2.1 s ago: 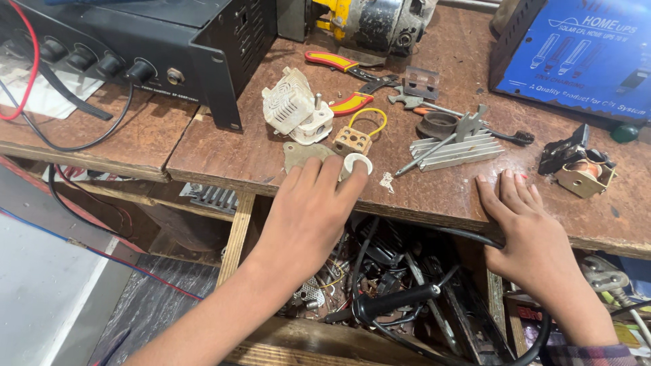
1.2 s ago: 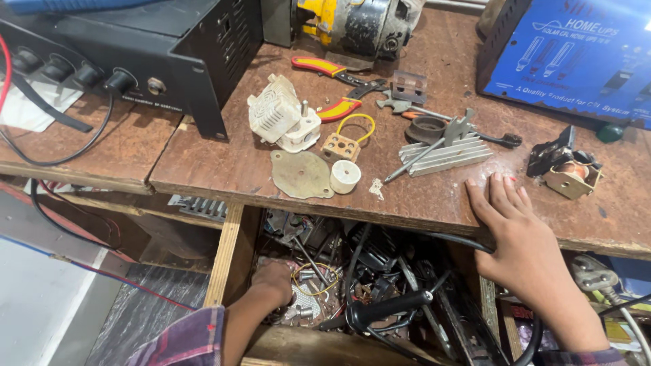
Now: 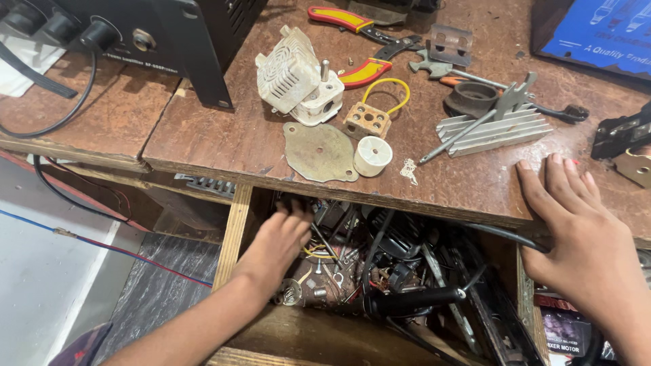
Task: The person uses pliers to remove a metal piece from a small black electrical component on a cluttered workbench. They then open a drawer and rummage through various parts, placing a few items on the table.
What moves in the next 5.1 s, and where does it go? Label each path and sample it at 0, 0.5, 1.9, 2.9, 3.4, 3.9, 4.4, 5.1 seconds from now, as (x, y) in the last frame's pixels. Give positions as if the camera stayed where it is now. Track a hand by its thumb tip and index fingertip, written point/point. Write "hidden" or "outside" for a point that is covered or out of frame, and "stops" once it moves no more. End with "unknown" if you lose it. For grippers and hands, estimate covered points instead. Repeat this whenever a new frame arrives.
perforated metal plate: (286, 240) (273, 230) (273, 230) (273, 230) (273, 230) (273, 230) (273, 242) (272, 252)
thin loose yellow wire: (317, 253) (293, 258) (303, 239) (322, 226) stops
left hand: (277, 257)/(304, 221) (285, 303)/(306, 275) (273, 268)/(288, 242) (284, 274)/(319, 251) (284, 271)/(310, 252) (281, 283)/(308, 248) (271, 306)/(297, 289) (305, 254)/(321, 214)
right hand: (528, 238)/(523, 160) (532, 244)/(533, 164) (529, 237)/(532, 162) (535, 244)/(535, 163) (530, 240)/(533, 162) (520, 237)/(521, 161) (509, 228)/(513, 155) (500, 222)/(504, 152)

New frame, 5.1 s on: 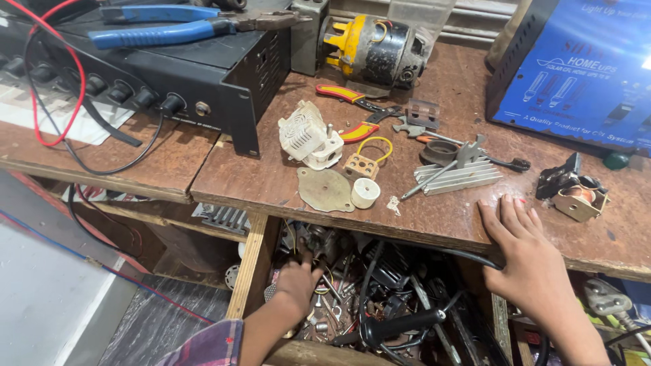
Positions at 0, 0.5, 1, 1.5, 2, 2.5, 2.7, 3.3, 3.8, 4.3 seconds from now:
thin loose yellow wire: (296, 246) (295, 271) (311, 329) stops
left hand: (302, 301)/(319, 259) (319, 345)/(317, 332) (311, 303)/(325, 271) (301, 328)/(323, 279) (295, 343)/(323, 305) (311, 285)/(314, 284) (306, 289)/(312, 285) (292, 332)/(300, 313) (279, 342)/(286, 333) (300, 267)/(310, 239)

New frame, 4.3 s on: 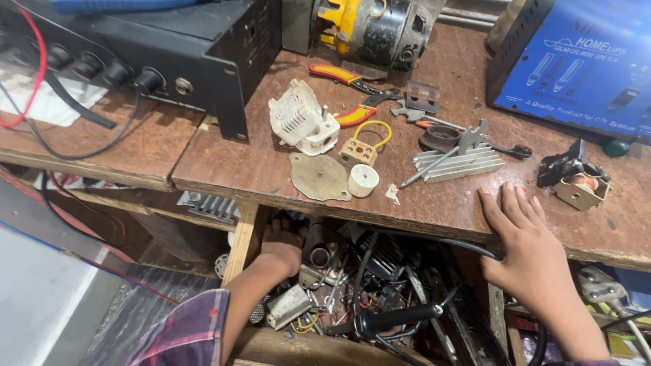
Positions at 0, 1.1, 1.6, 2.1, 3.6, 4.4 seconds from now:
blue and black handled tool: hidden (300, 204) (301, 204) (298, 204) (279, 228) (275, 233)
left hand: (291, 255)/(302, 227) (295, 254)/(295, 252) (293, 254)/(295, 248) (293, 258)/(293, 244) (284, 287)/(283, 274) (281, 298)/(283, 289)
right hand: (486, 259)/(486, 188) (491, 232)/(487, 166) (495, 227)/(488, 165) (493, 230)/(488, 167) (475, 237)/(473, 177) (477, 246)/(475, 182)

